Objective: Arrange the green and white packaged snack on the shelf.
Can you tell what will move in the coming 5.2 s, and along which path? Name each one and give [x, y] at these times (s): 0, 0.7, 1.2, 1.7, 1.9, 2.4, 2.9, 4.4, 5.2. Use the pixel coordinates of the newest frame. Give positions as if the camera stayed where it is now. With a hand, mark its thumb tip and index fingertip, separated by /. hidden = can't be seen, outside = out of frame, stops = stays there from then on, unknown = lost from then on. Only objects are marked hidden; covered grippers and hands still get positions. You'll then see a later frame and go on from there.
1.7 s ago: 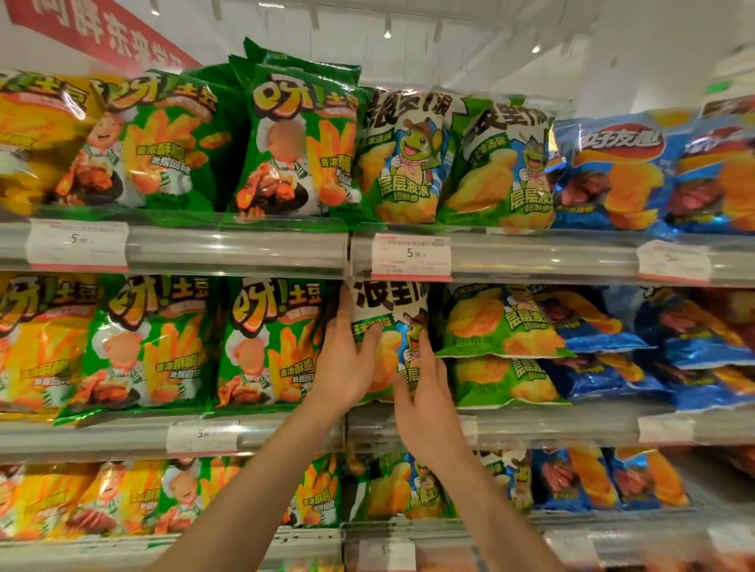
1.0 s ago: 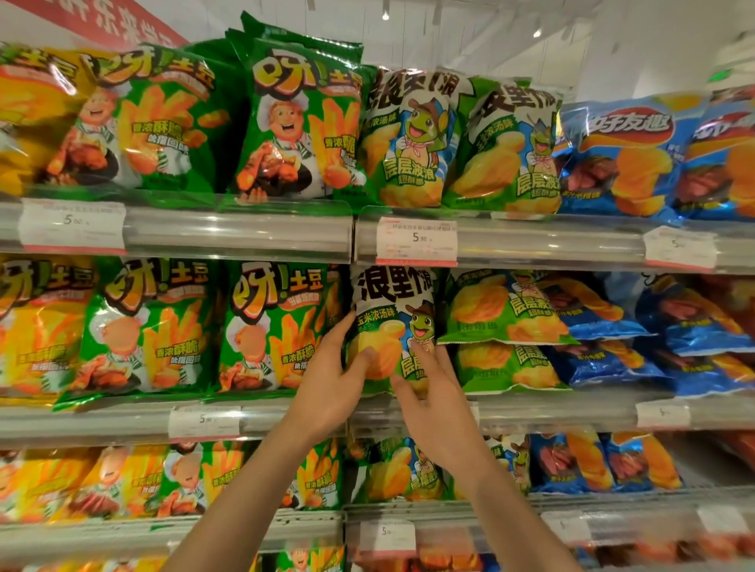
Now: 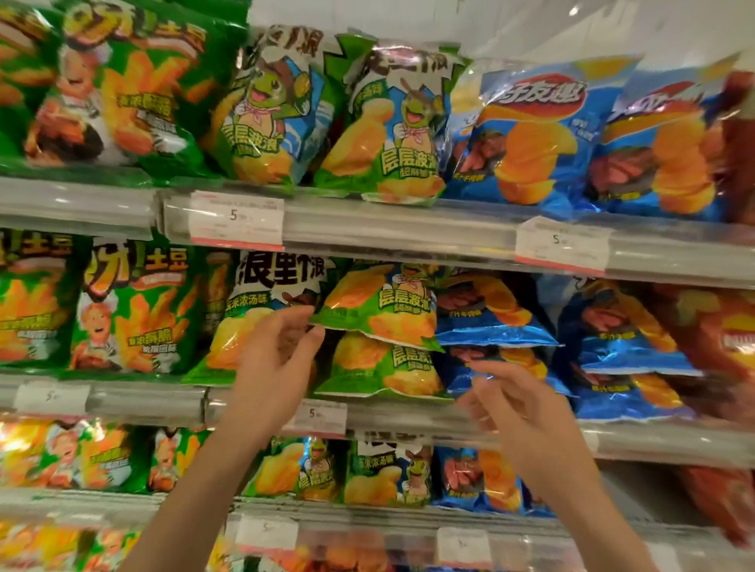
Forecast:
green and white frog snack bag: [382, 304] [378, 308] [383, 331] [278, 337] [268, 335] [262, 333] [253, 332] [370, 330] [369, 326]
green and white frog snack bag: [383, 368] [383, 368] [377, 359] [370, 350] [383, 343] [388, 331] [378, 305] hidden hidden
left hand: [318, 328]/[316, 309] [323, 298]/[326, 291] [358, 273]/[336, 255] [250, 309]/[219, 268] [238, 304]/[207, 265] [229, 302]/[203, 266] [220, 300]/[198, 264] [352, 308]/[327, 262] [284, 334]/[272, 297]
right hand: [480, 380]/[468, 370] [407, 301]/[429, 300] [418, 349]/[437, 308] [351, 314]/[367, 284] [347, 309]/[396, 289] [366, 304]/[425, 279] [355, 288]/[405, 265] [371, 338]/[392, 294] [327, 355]/[372, 302]

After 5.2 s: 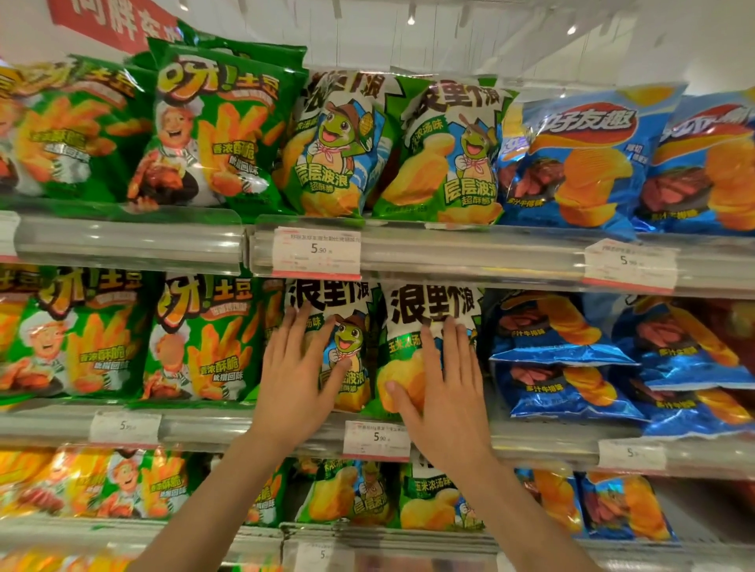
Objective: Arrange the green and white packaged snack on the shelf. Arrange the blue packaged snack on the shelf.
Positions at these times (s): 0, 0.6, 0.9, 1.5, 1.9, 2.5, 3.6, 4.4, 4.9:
blue chip bag: [552, 329] [552, 329] [552, 329] [552, 329] [549, 329] [558, 334] [482, 372] stops
blue chip bag: [564, 392] [564, 392] [564, 392] [564, 392] [564, 392] [564, 392] [535, 369] [527, 337] [525, 332]
left hand: [347, 359]/[330, 321] [361, 406]/[362, 378] [436, 440]/[434, 417] [534, 373]/[526, 347] [523, 349]/[521, 337] [517, 325]/[504, 315] [486, 356]/[428, 291] stops
right hand: [392, 378]/[432, 324] [468, 428]/[463, 406] [579, 468]/[564, 451] [667, 408]/[660, 401] [572, 308]/[582, 321] [596, 316]/[597, 311] [527, 346]/[560, 330] [530, 328]/[559, 301] [537, 355]/[549, 306]

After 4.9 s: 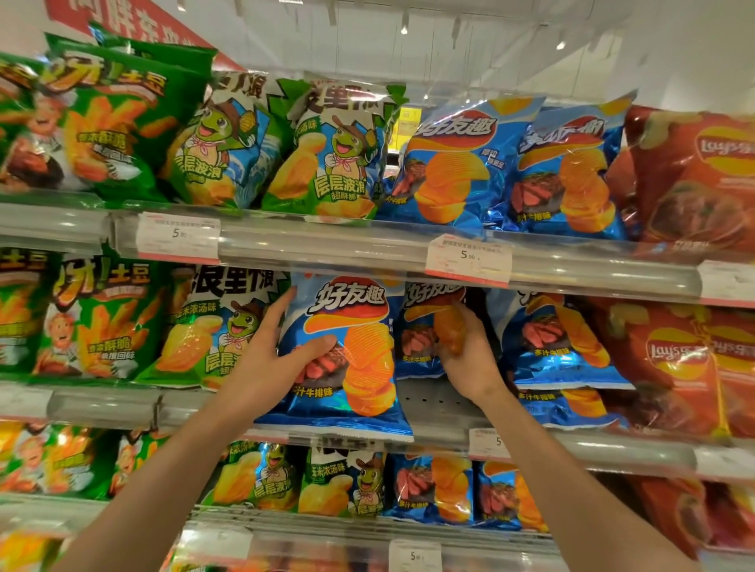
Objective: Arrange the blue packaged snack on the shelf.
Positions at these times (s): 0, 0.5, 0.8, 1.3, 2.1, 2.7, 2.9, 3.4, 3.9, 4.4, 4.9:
blue chip bag: [344, 356] [354, 358] [417, 352] [435, 346] [431, 347] [440, 347] [440, 347] [440, 347] [442, 350] [457, 347] [459, 346]
blue chip bag: [557, 342] [557, 342] [557, 342] [557, 342] [557, 342] [557, 342] [557, 342] [559, 342] [546, 346] [558, 361] [566, 380]
left hand: [332, 337]/[296, 281] [344, 341]/[309, 283] [407, 341]/[371, 283] [345, 338]/[341, 314] [341, 347]/[340, 328] [482, 380]/[479, 362] [534, 363]/[521, 337] [554, 350]/[522, 317] [462, 339]/[455, 317] [499, 327]/[487, 315] [565, 344]/[517, 295]
right hand: [433, 349]/[449, 303] [445, 336]/[456, 309] [448, 343]/[452, 324] [443, 346]/[481, 313] [428, 372]/[442, 342] [611, 405]/[600, 398] [651, 392]/[641, 381] [592, 354]/[593, 332] [567, 331]/[589, 306] [601, 353]/[610, 326] [611, 355]/[598, 332]

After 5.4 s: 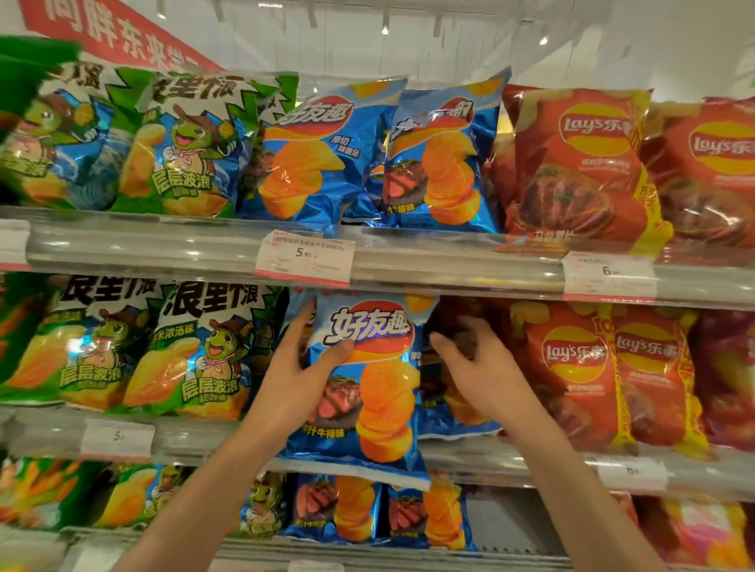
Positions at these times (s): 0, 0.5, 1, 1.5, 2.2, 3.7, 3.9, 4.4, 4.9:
blue chip bag: [363, 387] [346, 375] [345, 376] [361, 378] [439, 361] stops
blue chip bag: [454, 395] [439, 364] [438, 341] [446, 346] hidden hidden hidden hidden hidden
left hand: [357, 337]/[317, 292] [327, 334]/[297, 296] [327, 337]/[297, 299] [347, 340]/[315, 302] [421, 365]/[398, 316] [424, 319]/[391, 305] [423, 315]/[392, 301] [415, 319]/[396, 301] [398, 386]/[387, 351]
right hand: [433, 336]/[453, 321] [430, 352]/[463, 313] [426, 341]/[473, 314] [452, 350]/[459, 341] [452, 362]/[467, 345] [457, 322]/[471, 329] [468, 319]/[479, 330] [476, 323]/[482, 334] [488, 405]/[489, 386]

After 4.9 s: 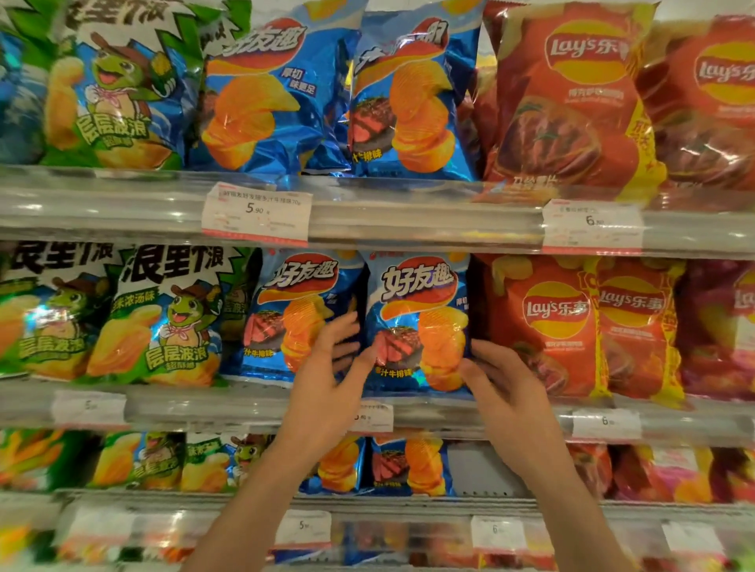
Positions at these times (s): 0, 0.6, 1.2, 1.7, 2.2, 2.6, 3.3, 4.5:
blue chip bag: [293, 315] [293, 315] [300, 317] [308, 317] [306, 318] [311, 318] [304, 318] [296, 319]
left hand: [370, 349]/[359, 314] [250, 353]/[253, 328] [275, 290]/[264, 261] [275, 278]/[255, 244] [281, 282]/[256, 248] [287, 285]/[259, 253] [286, 291]/[270, 251] [232, 326]/[232, 294]
right hand: [463, 364]/[466, 345] [424, 397]/[415, 392] [304, 297]/[326, 287] [316, 303]/[358, 259] [316, 294]/[360, 257] [319, 289]/[358, 270] [311, 299]/[338, 261] [318, 348]/[324, 325]

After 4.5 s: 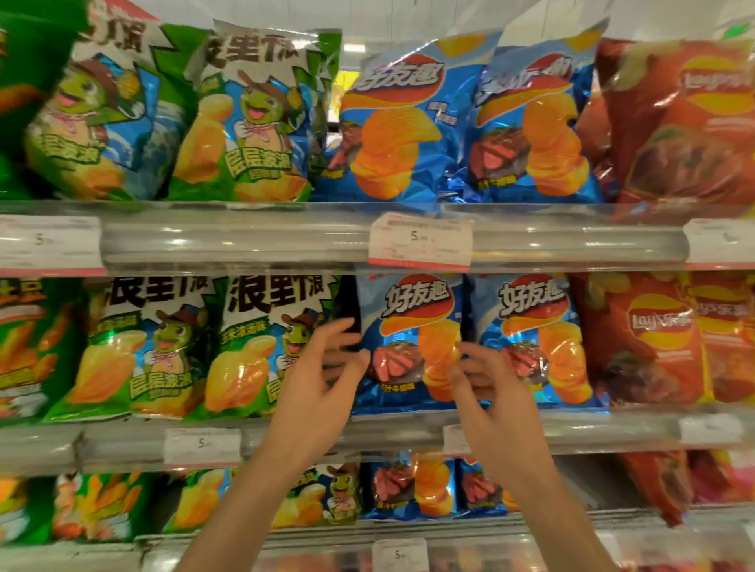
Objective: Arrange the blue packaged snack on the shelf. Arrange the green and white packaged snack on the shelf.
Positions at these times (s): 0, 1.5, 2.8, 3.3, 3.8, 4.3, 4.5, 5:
green and white frog snack bag: [142, 348] [142, 348] [142, 348] [142, 348] [142, 348] [142, 348] [145, 342] [181, 349]
green and white frog snack bag: [267, 346] [273, 345] [281, 343] [288, 342] stops
left hand: [363, 353]/[356, 320] [244, 327]/[221, 286] [254, 323]/[244, 279] [257, 348]/[241, 297] [139, 418]/[140, 389] [41, 378]/[61, 350] [93, 350]/[86, 309] [122, 288]/[141, 298]
right hand: [453, 370]/[453, 347] [274, 333]/[308, 314] [278, 337]/[301, 284] [299, 345]/[328, 299] [348, 425]/[355, 406] [220, 408]/[228, 391] [141, 356]/[196, 330] [174, 275]/[237, 305]

